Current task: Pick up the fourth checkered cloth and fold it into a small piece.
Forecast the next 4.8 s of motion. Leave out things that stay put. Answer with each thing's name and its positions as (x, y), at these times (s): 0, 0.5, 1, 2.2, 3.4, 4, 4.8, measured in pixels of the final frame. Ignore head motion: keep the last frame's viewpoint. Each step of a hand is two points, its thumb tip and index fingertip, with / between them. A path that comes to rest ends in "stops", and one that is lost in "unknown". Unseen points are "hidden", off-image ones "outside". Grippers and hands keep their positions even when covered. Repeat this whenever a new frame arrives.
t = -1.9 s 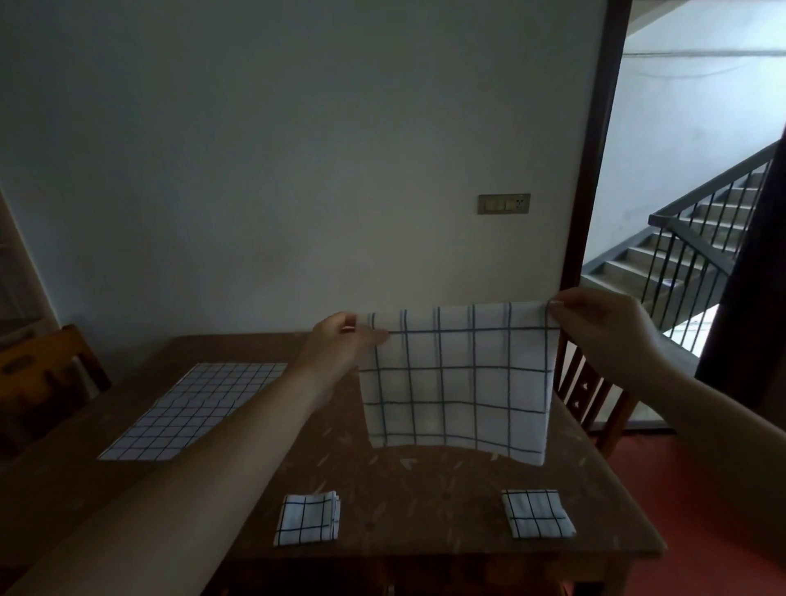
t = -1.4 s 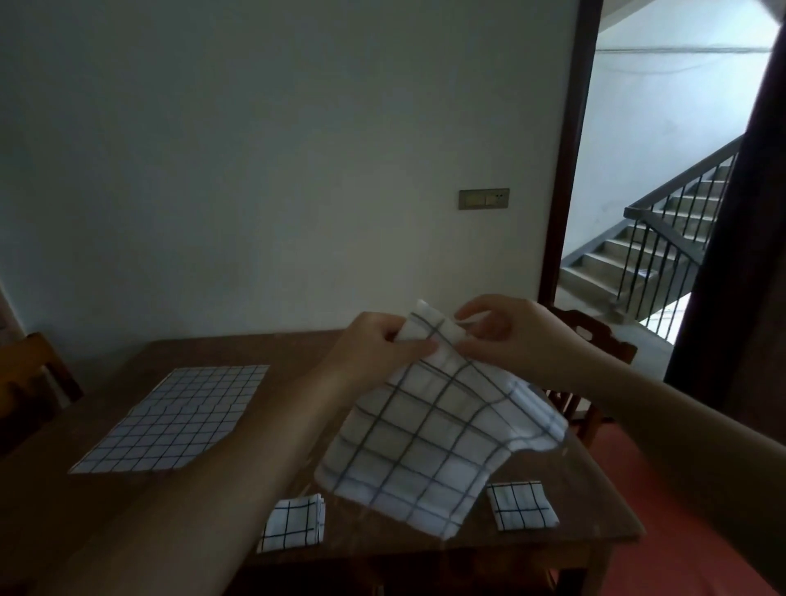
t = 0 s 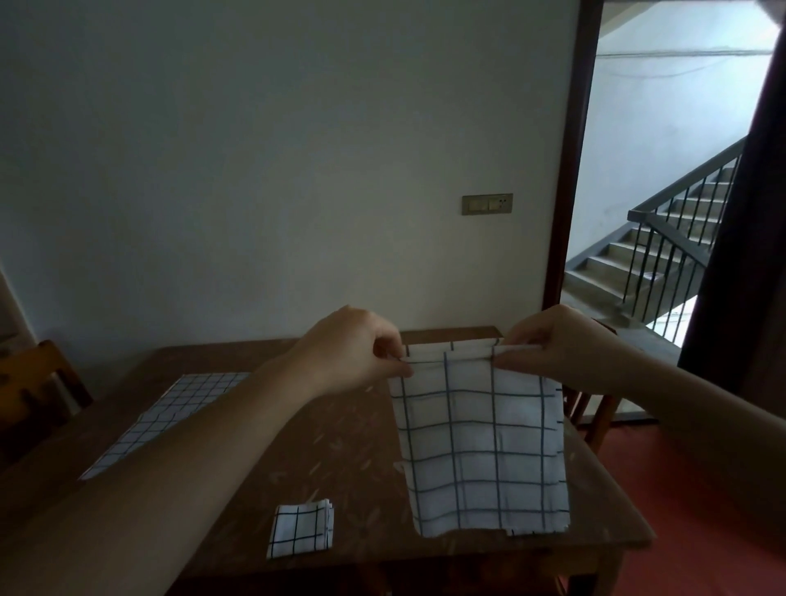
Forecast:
white checkered cloth: (481, 440) (479, 447) (494, 440) (517, 435) (516, 441) (500, 418) (433, 446)
left hand: (416, 368)/(403, 360) (415, 360)/(394, 356) (411, 335)/(405, 334) (482, 331)/(491, 345) (477, 330)/(468, 354) (447, 309)/(422, 326) (431, 320)/(430, 351)
right hand: (489, 357)/(498, 365) (502, 341)/(496, 348) (524, 329)/(520, 327) (500, 325)/(485, 339) (506, 299)/(504, 329) (548, 275)/(534, 290) (425, 314)/(419, 319)

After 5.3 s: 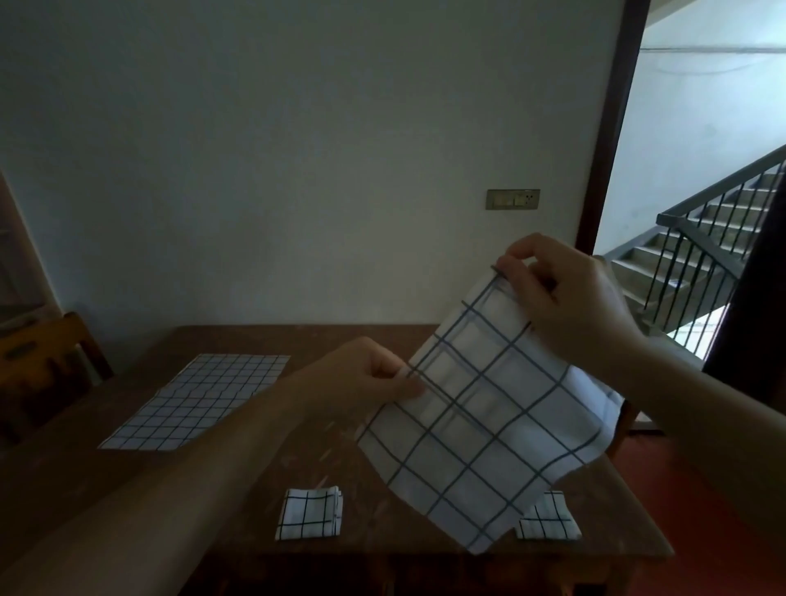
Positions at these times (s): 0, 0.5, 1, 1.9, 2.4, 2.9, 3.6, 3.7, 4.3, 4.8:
white checkered cloth: (489, 412) (482, 442) (493, 446) (486, 373) (497, 408) (489, 456) (464, 423) (470, 436) (466, 429) (466, 378)
left hand: (433, 377)/(412, 401) (481, 307)/(451, 345) (466, 322)/(441, 357) (411, 361)/(424, 368) (430, 354)/(437, 385) (466, 387)/(476, 383) (436, 348)/(447, 335) (436, 354)/(449, 338) (436, 314)/(440, 321) (454, 384)/(463, 376)
right hand: (501, 256)/(501, 269) (480, 271)/(479, 289) (483, 289)/(497, 307) (525, 369)/(514, 359) (552, 370)/(564, 395) (480, 354)/(465, 361) (497, 343)/(496, 359) (501, 341)/(502, 360) (490, 373)/(502, 414) (500, 388)/(483, 396)

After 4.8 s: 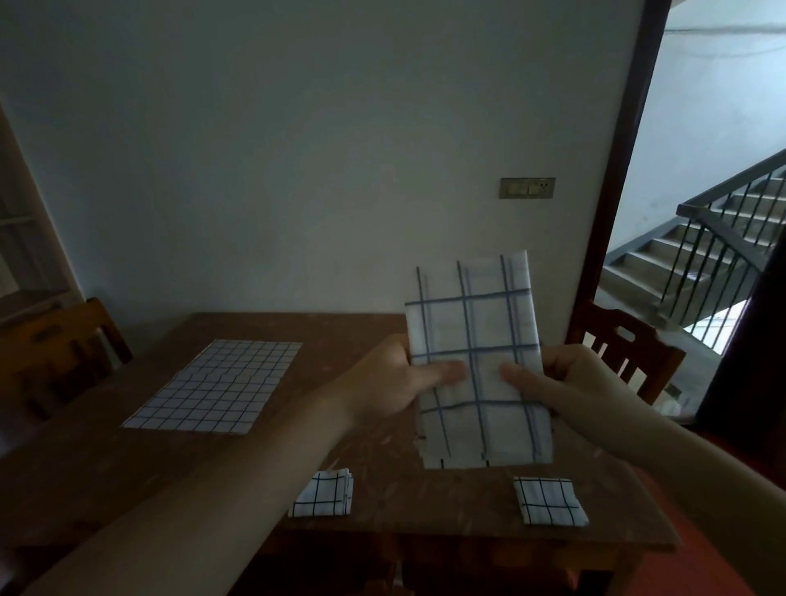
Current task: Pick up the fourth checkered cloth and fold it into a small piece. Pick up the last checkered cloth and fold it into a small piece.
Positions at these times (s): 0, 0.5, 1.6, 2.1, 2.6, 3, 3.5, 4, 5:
white checkered cloth: (476, 360) (481, 365) (482, 421) (470, 402) (401, 397) (247, 438) (37, 443) (73, 410) (108, 484)
left hand: (464, 366)/(473, 358) (454, 357)/(460, 348) (458, 383)/(471, 378) (428, 391)/(438, 390) (376, 395)/(376, 387) (206, 421)/(225, 437) outside (35, 429)/(45, 437) (98, 435)/(113, 422)
right hand: (510, 370)/(493, 379) (519, 370)/(500, 363) (488, 365)/(476, 370) (480, 369)/(479, 394) (425, 408)/(419, 405) (246, 411)/(249, 427) (25, 470)/(16, 473) (77, 428)/(64, 431) (157, 436)/(148, 442)

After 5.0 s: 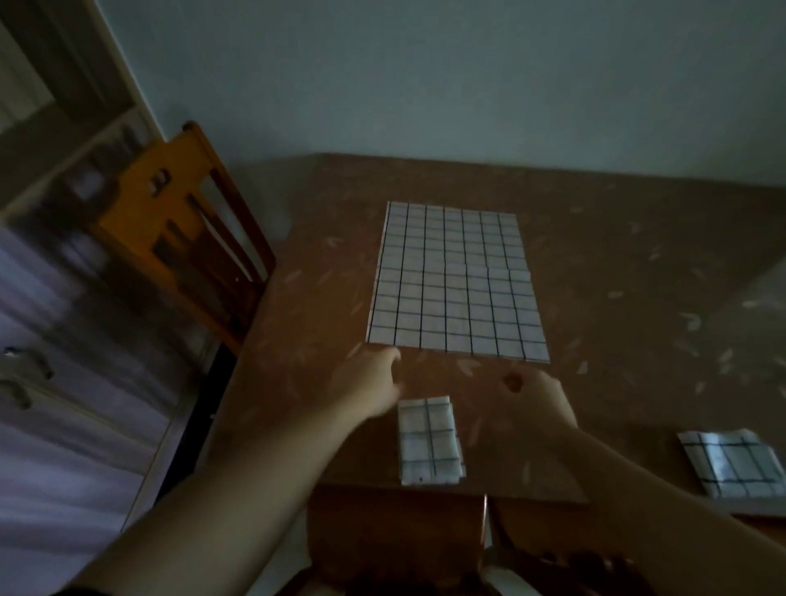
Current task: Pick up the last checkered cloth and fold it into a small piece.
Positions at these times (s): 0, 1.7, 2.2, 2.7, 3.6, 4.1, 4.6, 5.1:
white checkered cloth: (454, 280) (535, 224) (751, 306) outside outside outside outside outside
left hand: (401, 378)/(402, 354) (464, 173)/(453, 186) (610, 187)/(589, 209) (784, 207)/(773, 227) unknown
right hand: (501, 387)/(496, 398) (616, 175)/(606, 196) unknown

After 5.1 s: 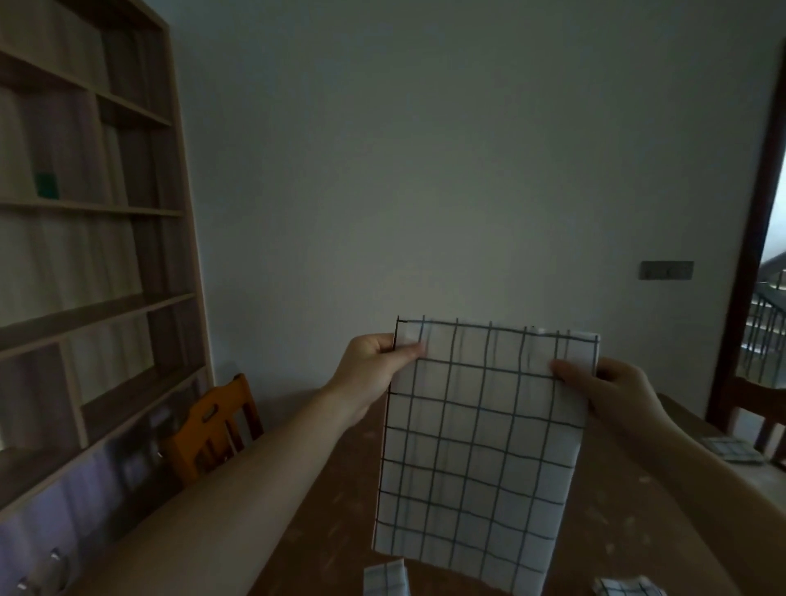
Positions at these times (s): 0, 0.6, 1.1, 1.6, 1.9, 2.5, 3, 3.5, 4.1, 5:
white checkered cloth: (481, 449) (469, 448) (471, 462) (449, 440) (498, 404) (543, 458) (488, 478) (465, 472) (477, 451) (528, 485)
left hand: (422, 345)/(425, 346) (403, 352)/(413, 353) (477, 332)/(475, 336) (443, 294)/(444, 300) (376, 299)/(405, 332) (487, 423)/(498, 432) (450, 387)/(451, 393) (426, 377)/(428, 382) (415, 373)/(422, 385) (499, 407)/(484, 370)
right hand: (554, 363)/(552, 372) (541, 349)/(537, 367) (487, 341)/(504, 368) (489, 429)/(512, 448) (527, 356)/(518, 376) (566, 371)/(562, 388) (574, 416)/(561, 417) (544, 403)/(549, 390) (561, 395)/(572, 356) (504, 370)/(498, 356)

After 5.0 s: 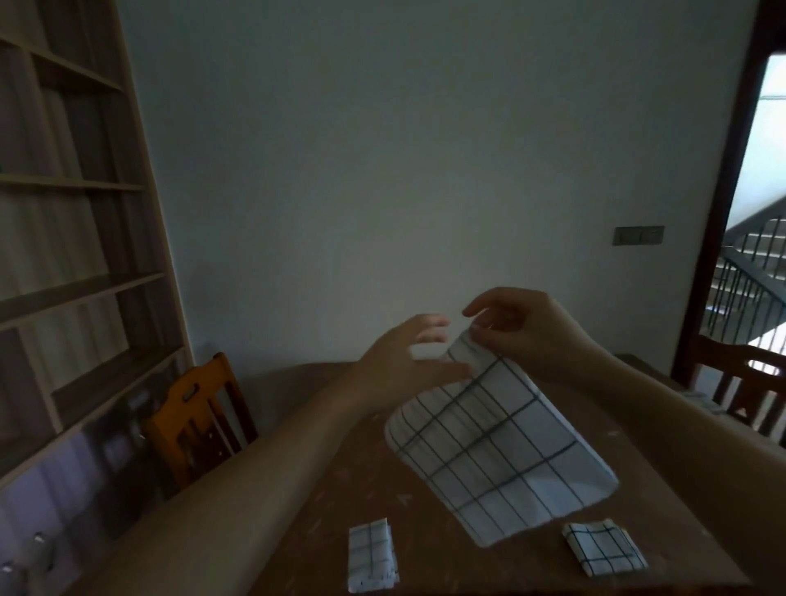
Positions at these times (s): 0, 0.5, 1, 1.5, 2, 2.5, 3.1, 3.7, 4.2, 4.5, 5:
white checkered cloth: (494, 440) (454, 436) (460, 433) (493, 441) (485, 423) (498, 427) (529, 439) (548, 435) (552, 441) (534, 426) (537, 409)
left hand: (466, 368)/(454, 333) (443, 323)/(448, 330) (426, 338)/(430, 309) (430, 362)/(425, 358) (416, 358)/(406, 357) (423, 351)/(412, 350) (525, 336)/(521, 347) (531, 340)/(539, 339) (515, 347)/(507, 361) (513, 319)/(515, 348) (521, 314)/(528, 335)
right hand: (471, 332)/(465, 318) (493, 388)/(502, 358) (500, 359)/(522, 382) (493, 352)/(510, 368) (520, 339)/(543, 368) (539, 324)/(526, 336) (526, 326)/(517, 332) (530, 333)/(533, 314) (546, 314)/(555, 312) (535, 321)/(543, 325) (538, 313)/(533, 314)

